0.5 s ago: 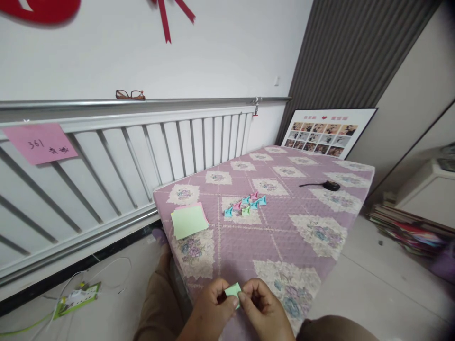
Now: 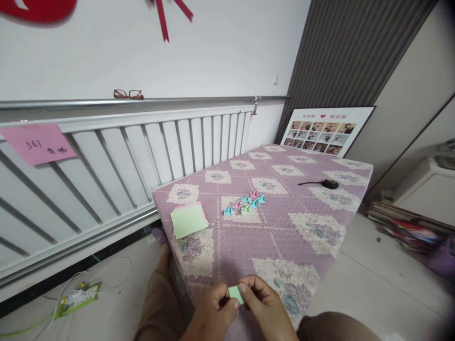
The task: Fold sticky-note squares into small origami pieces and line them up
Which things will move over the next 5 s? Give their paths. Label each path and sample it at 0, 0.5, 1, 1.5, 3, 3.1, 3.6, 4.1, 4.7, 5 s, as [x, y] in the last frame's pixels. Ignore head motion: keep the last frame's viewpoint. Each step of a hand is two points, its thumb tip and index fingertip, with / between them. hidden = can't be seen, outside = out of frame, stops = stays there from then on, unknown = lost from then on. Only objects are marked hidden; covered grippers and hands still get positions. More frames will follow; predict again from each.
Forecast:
folded green origami piece: [235, 294] [235, 293] [236, 295] [235, 299] [234, 310] [234, 311] [235, 312] [236, 314] stops
left hand: [234, 300]/[232, 308] [235, 302]/[235, 306] [233, 301]/[233, 300] [230, 292]/[231, 294] [228, 302]/[232, 306] [228, 301]/[231, 305] [233, 305]/[234, 306] [234, 305]/[232, 306] [233, 305]/[230, 308] [231, 306]/[231, 312]
right hand: [240, 282]/[239, 288] [239, 280]/[242, 296] [239, 282]/[242, 299] [238, 293]/[243, 307] [244, 307]/[239, 308] [244, 308]/[241, 311] [244, 307]/[241, 311] [246, 310]/[241, 312] [240, 304]/[240, 314] [241, 305]/[241, 317]

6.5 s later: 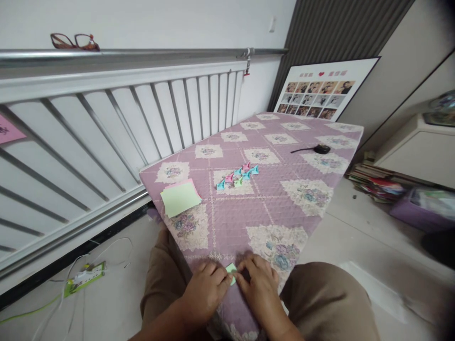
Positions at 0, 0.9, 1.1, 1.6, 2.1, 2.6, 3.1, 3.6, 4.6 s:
left hand: [228, 285]/[232, 277] [228, 287]/[232, 275] [229, 275]/[229, 270] [228, 276]/[229, 273] [228, 266]/[227, 270] [225, 273]/[229, 277] [224, 270]/[226, 276] [225, 266]/[223, 271] [225, 267]/[221, 265]
right hand: [239, 272]/[240, 269] [243, 270]/[241, 249] [244, 270]/[241, 251] [240, 276]/[234, 274] [235, 264]/[232, 269] [236, 273]/[237, 275] [238, 265]/[239, 271] [238, 260]/[239, 270] [243, 266]/[245, 265]

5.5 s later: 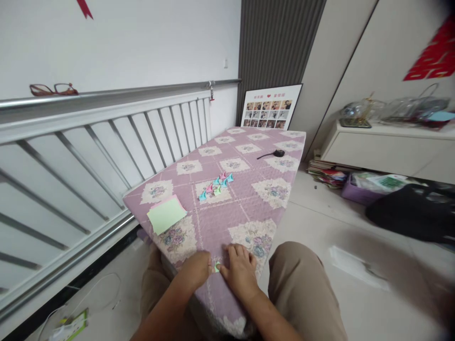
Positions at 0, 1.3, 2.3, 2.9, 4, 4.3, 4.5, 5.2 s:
left hand: [212, 269]/[211, 267] [213, 271]/[216, 277] [213, 272]/[217, 275] [213, 273]/[216, 275] [211, 273]/[213, 276] [210, 268]/[213, 273] [209, 270]/[214, 274] [210, 274]/[217, 274]
right hand: [224, 264]/[225, 251] [222, 268]/[224, 274] [223, 268]/[223, 273] [222, 269]/[222, 273] [221, 264]/[224, 272] [229, 268]/[229, 272] [230, 268]/[230, 272] [233, 270]/[228, 265]

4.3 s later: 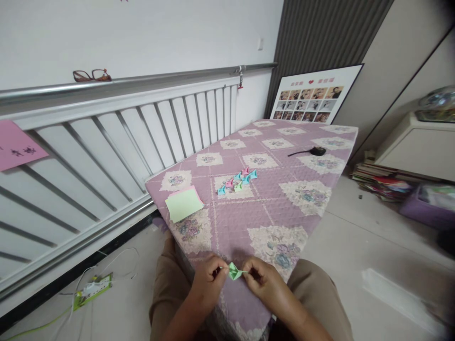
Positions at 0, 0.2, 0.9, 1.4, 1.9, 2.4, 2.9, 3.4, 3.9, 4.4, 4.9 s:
folded green origami piece: [235, 272] [236, 273] [236, 273] [233, 275] [234, 275] [239, 272] [243, 270] [242, 274] [238, 271] [239, 271] [238, 275]
left hand: [225, 268]/[228, 275] [224, 270]/[229, 275] [224, 274]/[232, 276] [225, 276]/[233, 278] [225, 275]/[229, 277] [233, 274]/[235, 268] [238, 270]/[238, 267] [237, 270]/[237, 269] [224, 278]/[231, 268] [232, 277]/[238, 273] [232, 275]/[237, 274]
right hand: [247, 273]/[247, 278] [248, 273]/[248, 278] [251, 276]/[246, 270] [239, 270]/[234, 272] [239, 269]/[234, 269] [244, 273]/[235, 266] [253, 278]/[244, 266] [253, 278]/[245, 266] [252, 274]/[245, 268] [246, 262]/[245, 266] [242, 262]/[240, 264]

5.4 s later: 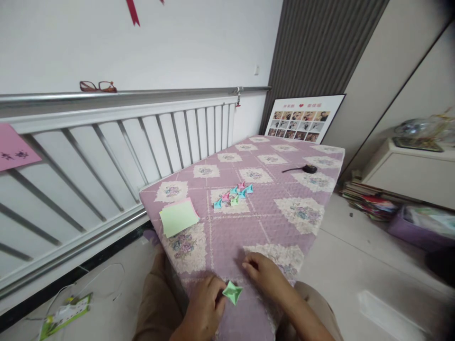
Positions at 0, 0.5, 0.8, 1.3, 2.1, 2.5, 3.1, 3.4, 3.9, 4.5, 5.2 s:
folded green origami piece: [232, 292] [229, 236] [226, 212] stops
green sticky-note sheet: [178, 219] [178, 219] [178, 219] [178, 219] [178, 219] [179, 214] [178, 212] [179, 213] [178, 212] [181, 217] [225, 281]
left hand: [220, 298]/[227, 293] [221, 240]/[225, 242] [222, 215]/[225, 216] [224, 213]/[226, 213] [200, 231]/[202, 224] [185, 226]/[186, 226] [184, 224]/[181, 220] [183, 223]/[180, 219] [183, 222]/[181, 218] [179, 218]/[176, 216] [234, 306]/[237, 307]
right hand: [246, 264]/[245, 270] [263, 237]/[261, 240] [264, 236]/[262, 239] [264, 235]/[261, 238] [263, 234]/[261, 238] [263, 235]/[261, 238] [262, 235]/[261, 239] [262, 235]/[261, 239] [262, 235]/[261, 238] [262, 235]/[261, 238] [260, 288]/[251, 270]

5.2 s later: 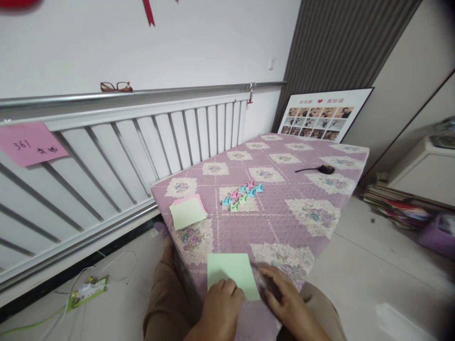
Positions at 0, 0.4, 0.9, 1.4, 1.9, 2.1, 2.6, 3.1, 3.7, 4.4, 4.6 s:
green sticky-note sheet: [232, 276] [244, 282] [237, 271] stops
left hand: [239, 300]/[243, 301] [233, 307]/[236, 282] [220, 286]/[223, 287] [239, 308]/[244, 282] [248, 321]/[241, 272] [248, 324]/[240, 272] [245, 320]/[240, 271] [244, 319]/[240, 271] [240, 322]/[247, 280] stops
right hand: [267, 285]/[258, 267] [260, 293]/[255, 292] [254, 280]/[253, 270] [252, 273]/[252, 263] [250, 266]/[252, 254] [249, 265]/[252, 253] [249, 266]/[253, 253] [250, 267]/[253, 253] [252, 267]/[255, 251] [254, 281]/[247, 276] [252, 284]/[245, 284]

